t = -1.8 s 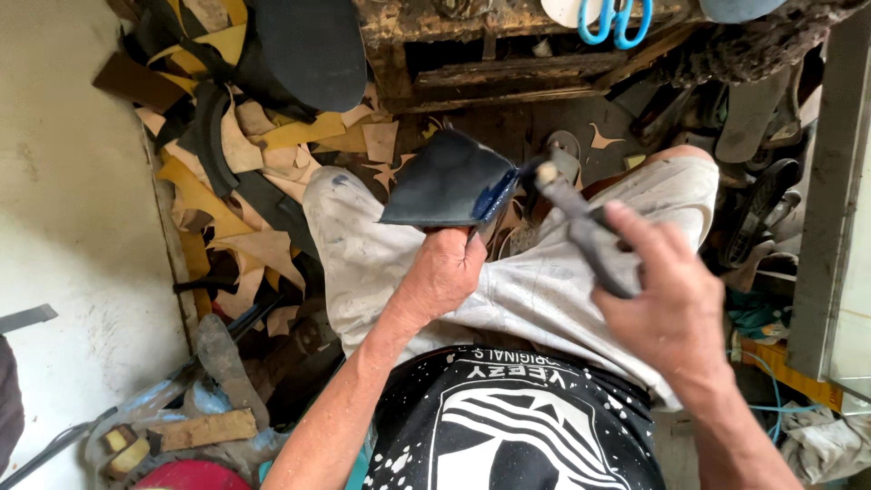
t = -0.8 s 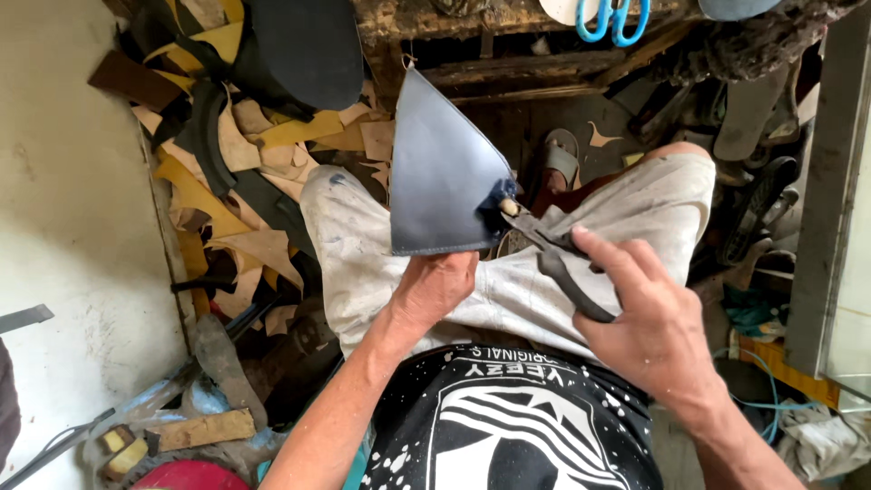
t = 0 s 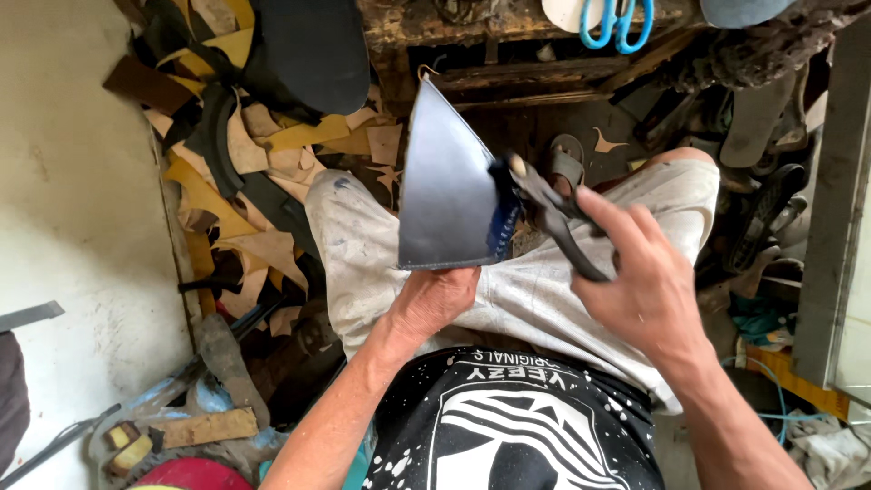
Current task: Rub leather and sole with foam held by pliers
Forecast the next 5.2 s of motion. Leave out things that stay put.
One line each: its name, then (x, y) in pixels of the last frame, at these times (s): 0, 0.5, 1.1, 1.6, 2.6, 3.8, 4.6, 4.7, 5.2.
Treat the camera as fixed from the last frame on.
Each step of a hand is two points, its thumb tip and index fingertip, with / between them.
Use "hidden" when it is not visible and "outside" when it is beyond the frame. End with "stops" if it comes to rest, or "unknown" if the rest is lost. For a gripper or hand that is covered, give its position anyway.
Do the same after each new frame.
black-handled pliers gripping foam: (555, 212) (610, 235) (565, 254) (595, 231) (532, 241) (540, 290) (597, 223) (572, 258) (574, 284)
stitched dark leather piece: (449, 188) (449, 171) (451, 162) (441, 187) (507, 219) (496, 168) (506, 203) (500, 199) (496, 206)
left hand: (462, 246)/(469, 252) (472, 250)/(489, 234) (449, 240)/(469, 228) (462, 239)/(452, 270) (431, 202)/(487, 195) (416, 196)/(464, 162) (429, 218)/(463, 199) (423, 215)/(458, 196) (417, 217)/(460, 201)
right hand: (584, 272)/(586, 189) (590, 302)/(628, 220) (585, 314)/(593, 236) (599, 293)/(625, 218) (545, 296)/(556, 225) (562, 337)/(565, 276) (589, 276)/(625, 215) (573, 304)/(595, 247) (587, 327)/(605, 270)

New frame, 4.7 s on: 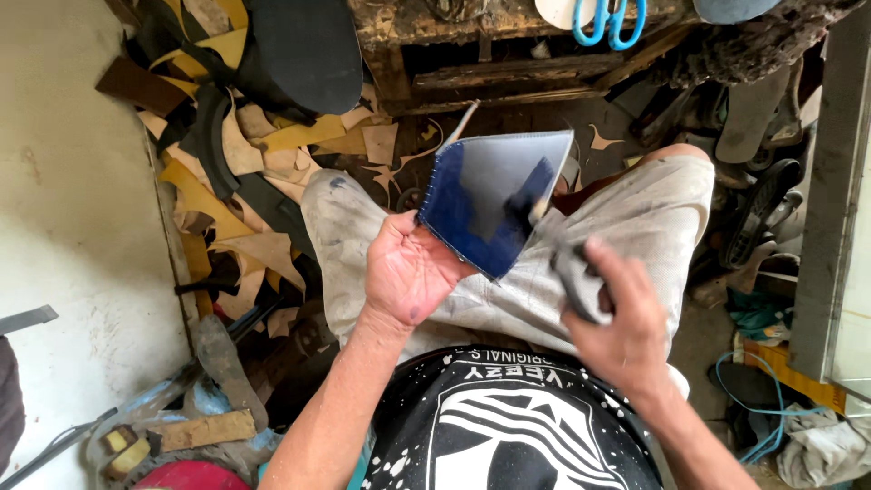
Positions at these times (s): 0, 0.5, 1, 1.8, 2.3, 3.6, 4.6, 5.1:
black-handled pliers gripping foam: (566, 256) (569, 282) (549, 234) (528, 228) (550, 219) (621, 219) (571, 236) (598, 211)
stitched dark leather piece: (493, 197) (490, 204) (492, 216) (493, 224) (498, 219) (496, 225) (468, 193) (472, 218)
left hand: (416, 215)/(450, 195) (410, 217)/(453, 201) (414, 226)/(448, 212) (422, 231)/(455, 220) (426, 226)/(460, 209) (407, 228)/(433, 210) (414, 184)/(452, 193) (424, 196)/(461, 210)
right hand: (568, 302)/(589, 245) (582, 325)/(599, 268) (546, 289)/(576, 220) (521, 289)/(553, 217) (546, 275)/(575, 203) (586, 267)/(640, 206) (598, 278)/(582, 213) (617, 263)/(621, 189)

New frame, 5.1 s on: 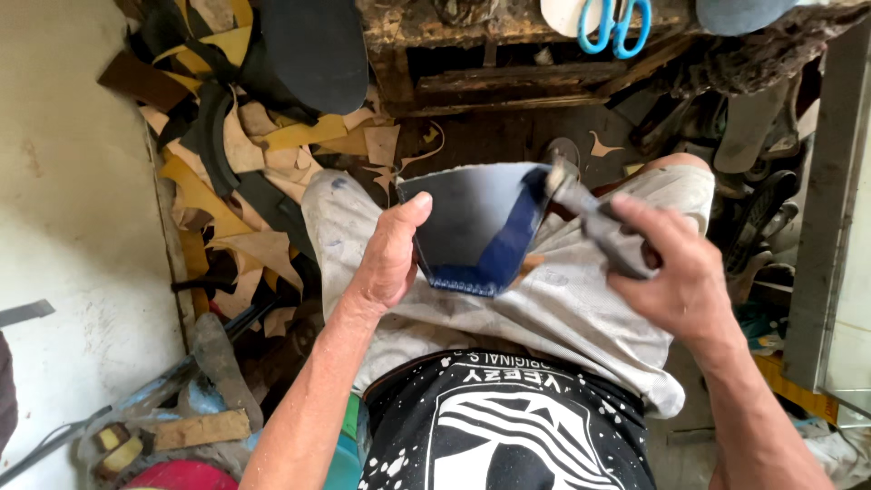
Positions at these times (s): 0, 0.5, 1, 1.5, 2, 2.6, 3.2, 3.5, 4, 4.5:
black-handled pliers gripping foam: (599, 218) (599, 233) (546, 236) (546, 221) (525, 265) (515, 254) (507, 247) (509, 248) (503, 249) (505, 295)
stitched dark leather piece: (474, 222) (473, 229) (473, 223) (491, 217) (495, 227) (487, 204) (475, 198) (475, 200) (473, 201) (472, 191)
left hand: (427, 199)/(463, 213) (417, 200)/(453, 196) (433, 205)/(459, 192) (438, 226)/(467, 208) (445, 201)/(469, 197) (437, 194)/(449, 202) (437, 196)/(445, 196) (437, 199)/(442, 204) (436, 195)/(442, 208) (422, 191)/(428, 194)
right hand: (616, 270)/(622, 196) (610, 285)/(627, 211) (551, 291)/(565, 217) (548, 285)/(564, 206) (556, 330)/(548, 246) (533, 318)/(537, 238) (519, 307)/(525, 229) (521, 309)/(527, 231) (518, 311)/(522, 232) (533, 348)/(527, 279)

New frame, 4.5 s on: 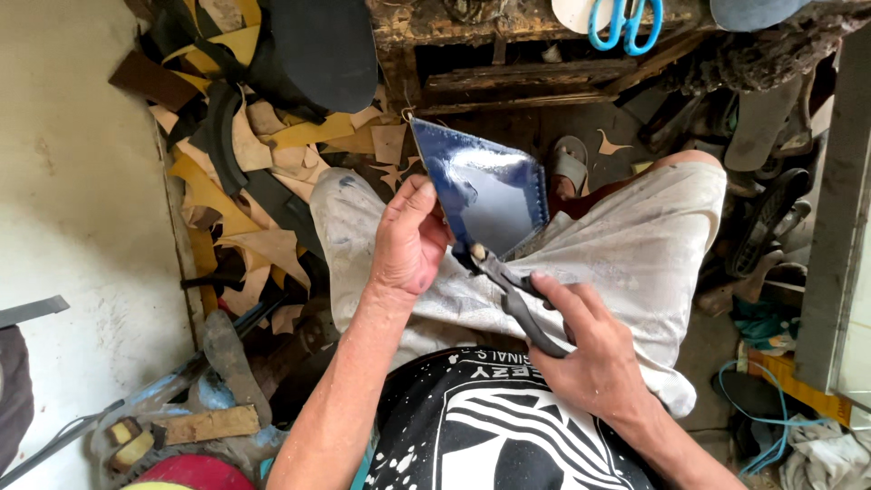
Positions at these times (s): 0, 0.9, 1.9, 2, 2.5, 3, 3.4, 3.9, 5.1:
black-handled pliers gripping foam: (514, 293) (568, 268) (568, 248) (565, 245) (534, 255) (524, 254) (534, 295) (624, 189) (755, 132)
stitched dark leather piece: (482, 188) (483, 187) (484, 198) (484, 198) (496, 207) (499, 214) (497, 208) (509, 215) outside
left hand: (431, 188)/(437, 191) (432, 189)/(438, 186) (440, 195)/(447, 188) (442, 197)/(449, 192) (455, 203)/(461, 200) (463, 210)/(470, 209) (448, 203)/(463, 183) (459, 209)/(477, 196) outside
right hand: (542, 346)/(537, 276) (574, 315)/(593, 260) (564, 300)/(589, 240) (563, 301)/(587, 235) (539, 312)/(556, 244) (533, 312)/(547, 239) (550, 346)/(557, 279) (618, 250)/(649, 171) (712, 174)/(782, 135)

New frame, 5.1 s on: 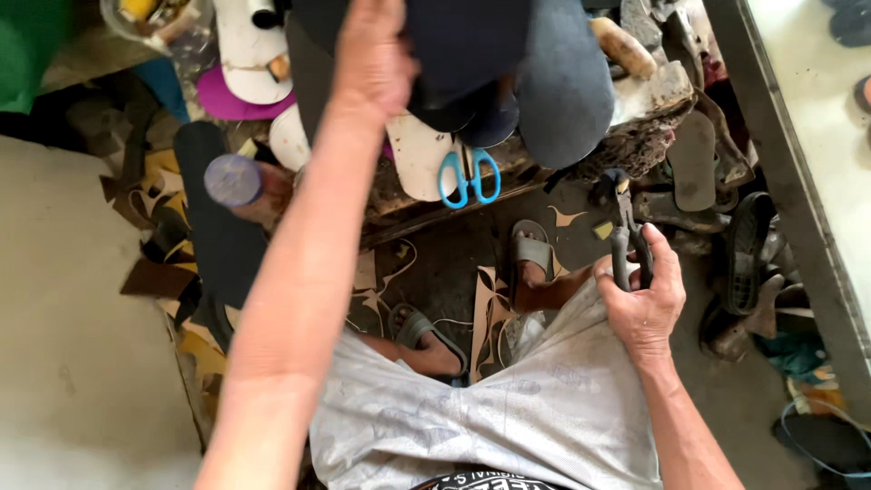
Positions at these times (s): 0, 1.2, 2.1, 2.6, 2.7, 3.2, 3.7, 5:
stitched dark leather piece: (465, 41) (421, 59) stops
left hand: outside (361, 162)/(387, 175) (381, 327)/(394, 326) (485, 226)/(488, 226) (496, 218)/(498, 220) (517, 200)/(519, 191) (460, 315)/(466, 310) (261, 73)/(252, 51)
right hand: (608, 271)/(649, 228) (597, 262)/(632, 219) (589, 262)/(635, 220) (597, 260)/(648, 221) (594, 261)/(647, 221) (602, 258)/(650, 220) (594, 257)/(641, 217) (586, 263)/(631, 221)

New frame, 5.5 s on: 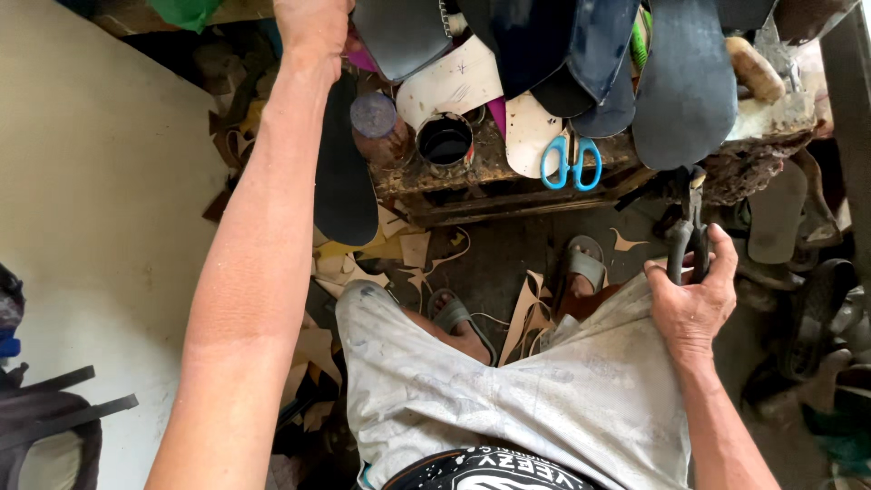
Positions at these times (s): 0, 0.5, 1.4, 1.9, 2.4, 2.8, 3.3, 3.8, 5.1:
black-handled pliers gripping foam: (691, 229) (652, 232) (501, 284) (491, 294) (473, 300) (428, 331) (481, 191) (475, 154) (477, 328)
stitched dark gray leather piece: (403, 33) (360, 124) (441, 344) (442, 342) (434, 364) (392, 334) (421, 371) (428, 378) (469, 335)
left hand: (352, 7)/outside (310, 127)/(287, 119) (372, 349)/(364, 351) (379, 357)/(366, 345) (416, 423)/(422, 341) (421, 369)/(447, 394) (378, 373)/(426, 358) (363, 363)/(423, 326) (414, 302)/(454, 293)
right hand: (656, 266)/(713, 229) (604, 286)/(656, 229) (508, 334)/(506, 274) (496, 341)/(495, 288) (465, 344)/(486, 288) (402, 408)/(452, 306) (496, 250)/(499, 164) (497, 181)/(516, 176) (489, 367)/(487, 311)

